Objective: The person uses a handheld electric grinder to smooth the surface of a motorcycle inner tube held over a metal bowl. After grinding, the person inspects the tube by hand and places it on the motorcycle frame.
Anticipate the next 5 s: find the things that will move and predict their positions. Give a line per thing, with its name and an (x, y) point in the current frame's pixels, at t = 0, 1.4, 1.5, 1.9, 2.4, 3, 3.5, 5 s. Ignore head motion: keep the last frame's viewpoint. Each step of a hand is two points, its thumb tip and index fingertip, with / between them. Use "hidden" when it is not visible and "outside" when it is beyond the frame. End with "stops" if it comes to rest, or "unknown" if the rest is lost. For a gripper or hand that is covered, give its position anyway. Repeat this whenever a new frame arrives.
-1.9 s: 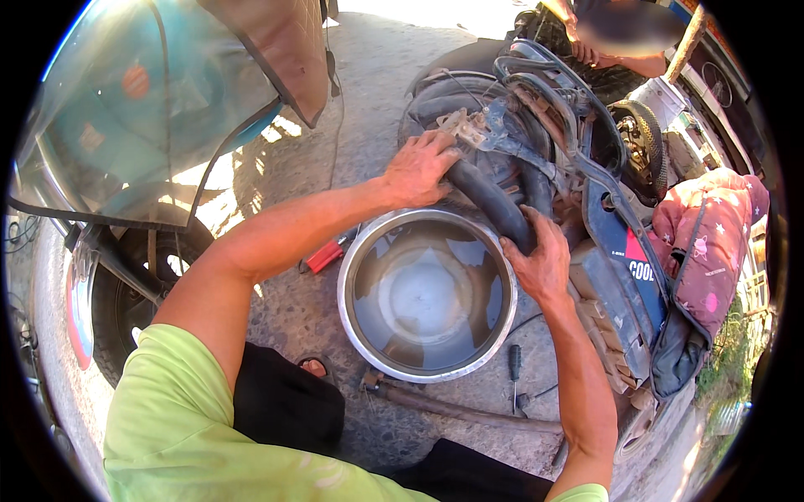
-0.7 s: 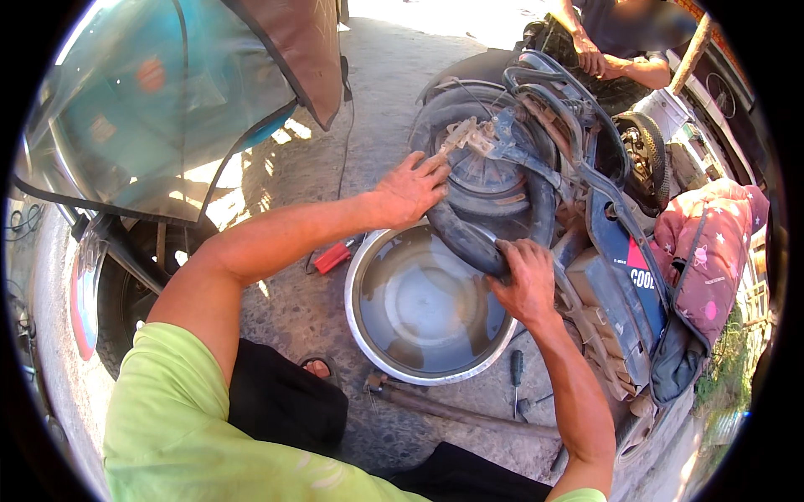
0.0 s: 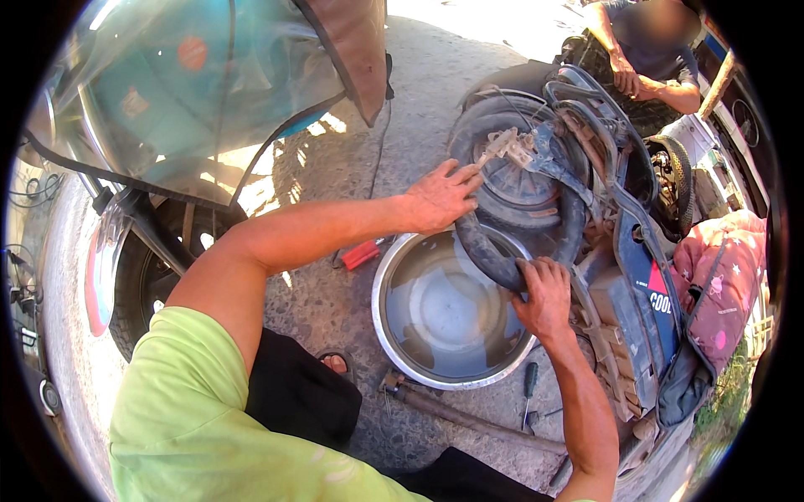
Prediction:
black rubber inner tube: (490, 257) (502, 249) (503, 246) (539, 239) (555, 201) (535, 225) (546, 219) (534, 207)
left hand: (449, 216)/(471, 201) (456, 161)/(446, 156) (469, 173)/(466, 157) (468, 215)/(498, 193) (498, 173)/(514, 154) (489, 177)/(513, 169) (490, 181)/(511, 172) (492, 180)/(505, 168)
right hand: (518, 292)/(522, 260) (539, 285)/(545, 256) (546, 283)/(551, 255) (580, 263)/(580, 238) (583, 244)/(578, 237) (549, 260)/(532, 258) (570, 255)/(559, 254) (540, 245)/(556, 229)

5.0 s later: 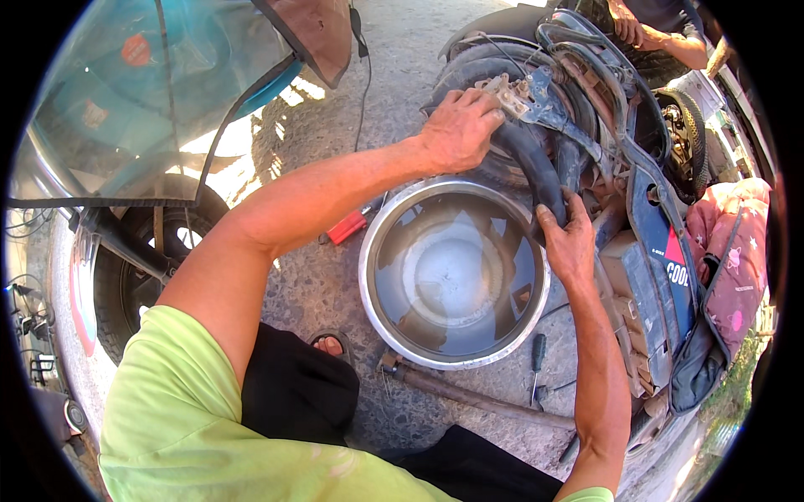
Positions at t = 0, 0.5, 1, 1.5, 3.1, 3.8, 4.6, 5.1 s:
black rubber inner tube: (534, 163) (530, 162) (529, 161) (529, 161) (507, 156) (507, 159) (502, 165) (502, 165)
left hand: (483, 134)/(498, 120) (481, 135)/(492, 119) (480, 134)/(492, 117) (479, 130)/(492, 112) (427, 127)/(439, 109) (428, 126)/(440, 106) (392, 108)/(393, 104) (374, 157)/(372, 154)
right hand: (543, 206)/(560, 188) (538, 206)/(555, 189) (538, 207)/(556, 189) (538, 203)/(554, 186) (517, 215)/(542, 174) (543, 236)/(562, 199) (546, 253)/(550, 254) (527, 291)/(531, 285)

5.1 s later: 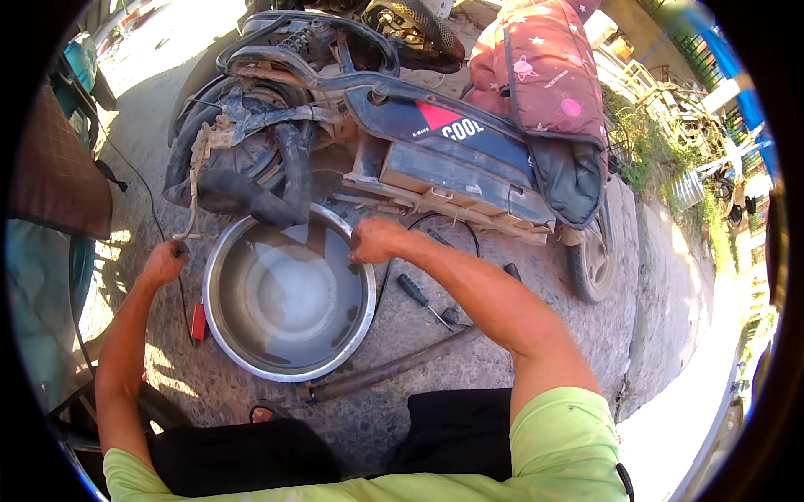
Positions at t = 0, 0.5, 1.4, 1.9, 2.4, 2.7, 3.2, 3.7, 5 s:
left hand: (184, 255)/(183, 253) (193, 253)/(193, 252) (201, 252)/(200, 246) (202, 260)/(198, 255) (207, 262)/(203, 256) stops
right hand: (354, 257)/(359, 249) (379, 253)/(382, 249) (383, 249)/(392, 250) (387, 250)/(396, 248) (403, 251)/(411, 247) (407, 246)/(416, 245) (405, 244)/(413, 242) (403, 245)/(412, 244) (395, 253)/(409, 248)

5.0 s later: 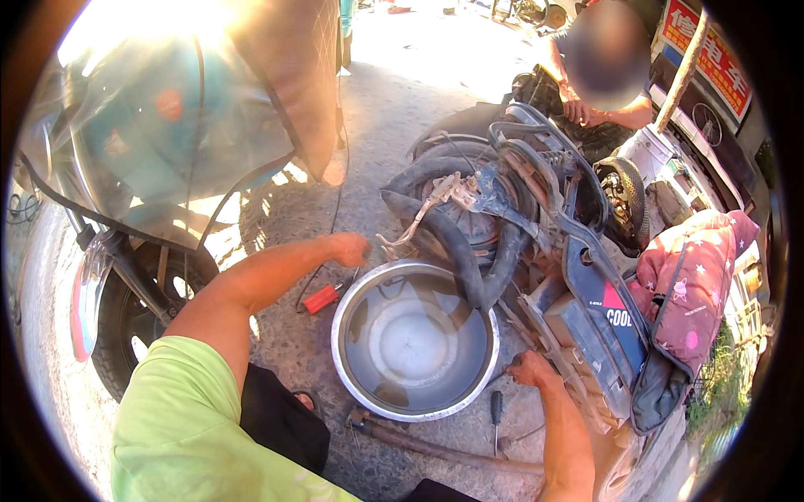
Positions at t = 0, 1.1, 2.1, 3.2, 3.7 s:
left hand: (361, 263)/(360, 258) (355, 262)/(351, 256) (349, 252)/(348, 245) (402, 185)/(409, 184) (445, 114)/(449, 51)
right hand: (504, 370)/(514, 374) (496, 368)/(506, 368) (494, 367)/(501, 371) (505, 369)/(502, 384) outside

